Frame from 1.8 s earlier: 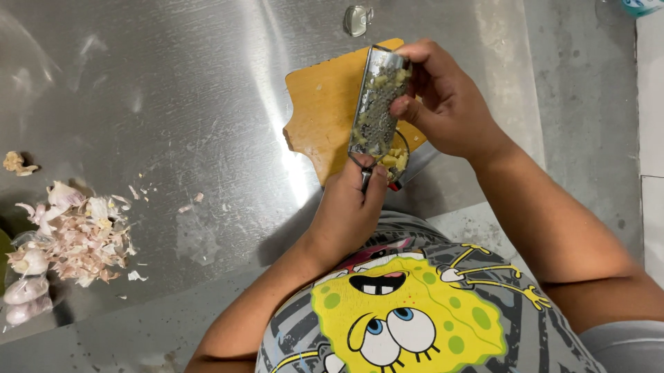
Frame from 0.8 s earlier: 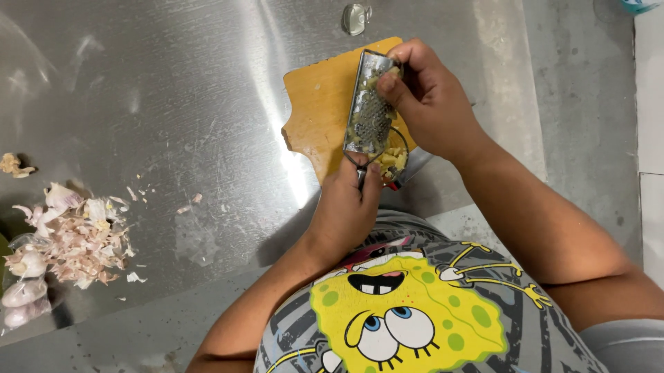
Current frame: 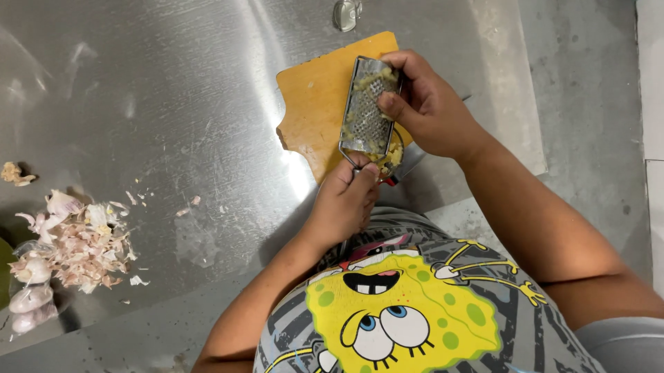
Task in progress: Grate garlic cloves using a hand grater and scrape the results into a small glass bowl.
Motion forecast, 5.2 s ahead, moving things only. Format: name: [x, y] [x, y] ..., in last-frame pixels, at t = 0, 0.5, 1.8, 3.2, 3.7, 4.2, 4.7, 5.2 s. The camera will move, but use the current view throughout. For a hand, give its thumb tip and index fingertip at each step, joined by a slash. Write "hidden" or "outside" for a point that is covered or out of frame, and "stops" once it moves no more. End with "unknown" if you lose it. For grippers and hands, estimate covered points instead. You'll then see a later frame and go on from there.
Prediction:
metal hand grater: [367, 118] [371, 117] [369, 129] [362, 134] [362, 135] [368, 132] [374, 117] [345, 121]
left hand: [373, 167]/[373, 177] [375, 168]/[375, 175] [369, 177]/[370, 176] [363, 178]/[362, 176] [363, 178]/[361, 182] [378, 177]/[380, 178] [380, 168]/[376, 167] [345, 173]/[344, 169]
right hand: [380, 100]/[376, 70] [390, 115]/[383, 69] [387, 110]/[384, 95] [372, 128]/[372, 99] [386, 121]/[386, 82] [373, 147]/[377, 75] [394, 137]/[359, 133] [425, 145]/[380, 129]

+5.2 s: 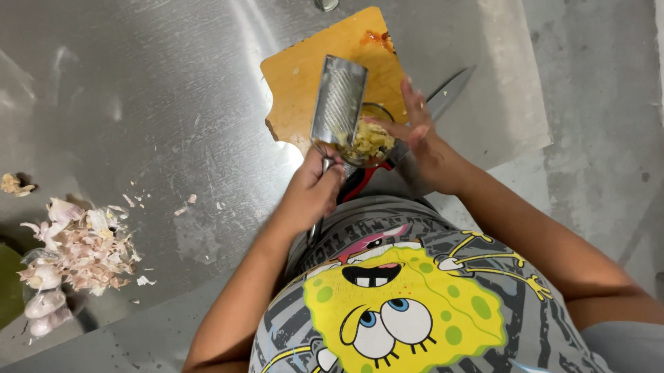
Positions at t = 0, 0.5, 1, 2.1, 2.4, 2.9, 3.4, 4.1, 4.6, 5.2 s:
metal hand grater: [336, 114] [362, 140] [358, 140] [351, 154] [348, 159] [341, 162] [343, 168] [342, 162] [330, 158] [337, 151]
left hand: [340, 168]/[339, 164] [355, 173]/[350, 175] [335, 177]/[325, 169] [331, 181]/[326, 174] [318, 188]/[318, 178] [318, 189]/[312, 180] [326, 194]/[316, 185] [311, 185]/[310, 179] [302, 182]/[301, 176] [306, 187]/[305, 175]
right hand: [418, 138]/[374, 120] [435, 100]/[375, 132] [426, 139]/[410, 98] [369, 186]/[358, 137] [371, 186]/[368, 135] [388, 173]/[379, 127] [367, 189]/[356, 133] [355, 214]/[333, 158] [358, 195]/[354, 144] [357, 214]/[337, 168]

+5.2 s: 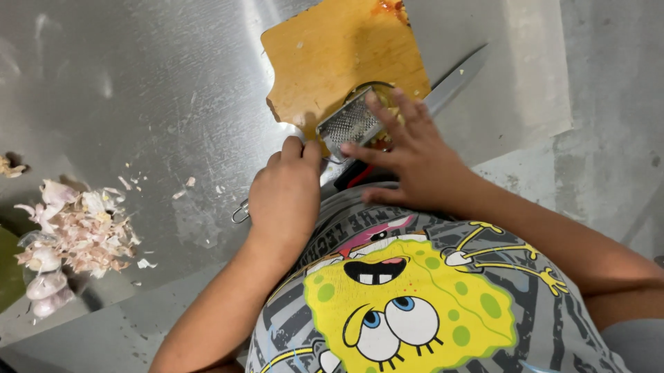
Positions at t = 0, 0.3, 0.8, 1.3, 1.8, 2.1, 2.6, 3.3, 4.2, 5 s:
metal hand grater: [343, 134] [342, 137] [343, 139] [355, 135] [348, 120] [364, 118] [364, 120] [359, 120] [342, 117] [357, 113]
left hand: [310, 171]/[309, 159] [309, 173]/[310, 161] [314, 169]/[309, 160] [326, 168]/[316, 161] [330, 146]/[325, 171] [354, 156]/[357, 162] [354, 164]/[358, 163] [340, 167]/[344, 171] [335, 170]/[338, 172] [360, 161]/[361, 169]
right hand: [363, 201]/[343, 151] [370, 172]/[365, 117] [373, 157]/[382, 110] [422, 129]/[423, 93] [411, 149]/[413, 100] [369, 192]/[356, 146] [365, 179]/[357, 137] [392, 121]/[400, 70] [412, 153]/[412, 86] [379, 159]/[372, 107]

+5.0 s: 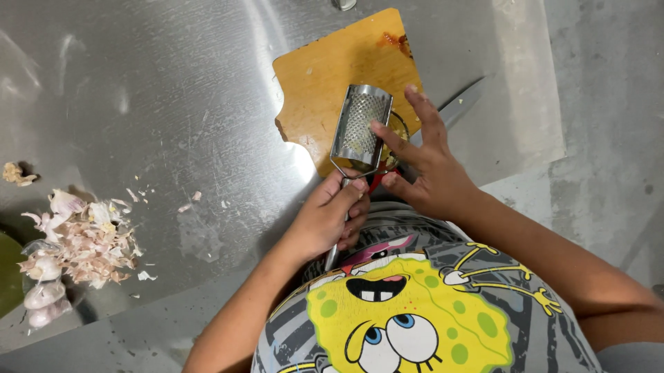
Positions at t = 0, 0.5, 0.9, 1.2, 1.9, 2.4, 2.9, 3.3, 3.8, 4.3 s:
metal hand grater: [359, 137] [360, 130] [363, 129] [361, 130] [370, 130] [376, 121] [376, 111] [377, 109] [379, 118] [348, 99]
left hand: [362, 182]/[363, 190] [362, 180]/[365, 189] [370, 185]/[371, 189] [367, 184]/[369, 187] [370, 185]/[377, 189] [382, 180]/[389, 175] [382, 181]/[381, 173] [382, 177]/[383, 169] [380, 184]/[381, 169] [359, 164]/[355, 149]
right hand: [380, 180]/[374, 131] [380, 179]/[384, 126] [380, 171]/[389, 127] [379, 168]/[383, 128] [380, 173]/[387, 90] [383, 169]/[371, 121] [435, 118]/[397, 80] [403, 150]/[366, 140] [390, 118]/[377, 77] [465, 140]/[404, 128]

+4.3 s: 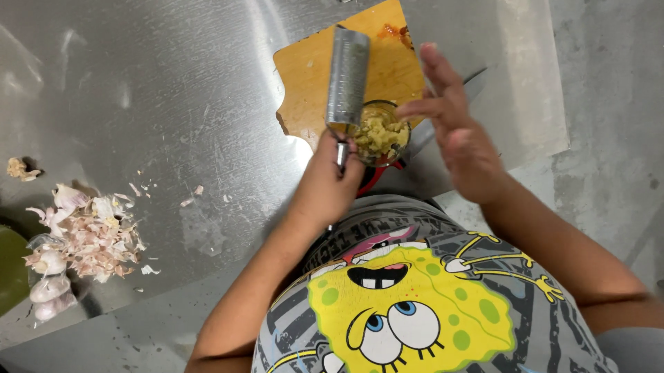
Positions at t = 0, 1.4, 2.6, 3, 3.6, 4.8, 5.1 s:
metal hand grater: [345, 93] [294, 114] [295, 116] [291, 115] stops
left hand: [357, 158]/[352, 143] [313, 162]/[308, 153] [311, 164]/[306, 154] stops
right hand: [461, 130]/[401, 119] [391, 178]/[412, 127] [395, 170]/[395, 131] [403, 168]/[404, 127] [409, 146]/[418, 123] [417, 141]/[406, 126] [419, 129]/[385, 119]

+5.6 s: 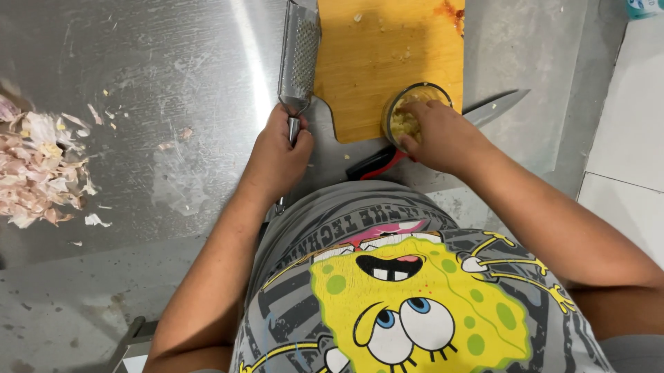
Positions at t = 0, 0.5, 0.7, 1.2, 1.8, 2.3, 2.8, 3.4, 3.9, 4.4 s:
metal hand grater: [298, 70] [294, 71] [297, 72] [296, 71] [295, 74] [298, 74] [292, 73] [321, 85] [320, 88] [297, 79]
left hand: [305, 132]/[301, 123] [302, 131]/[299, 120] [305, 133]/[300, 124] [304, 133]/[300, 125] [303, 134]/[299, 125] [305, 135]/[300, 127] [301, 133]/[296, 122] [321, 122]/[323, 142] [322, 125]/[325, 143] [304, 117]/[303, 136]
right hand: [403, 140]/[402, 110] [424, 127]/[418, 99] [422, 144]/[414, 115] [420, 139]/[395, 124] [452, 137]/[418, 124] [448, 142]/[412, 137] [444, 142]/[411, 140] [437, 131]/[442, 120] [438, 134]/[433, 126] [475, 152]/[451, 139]

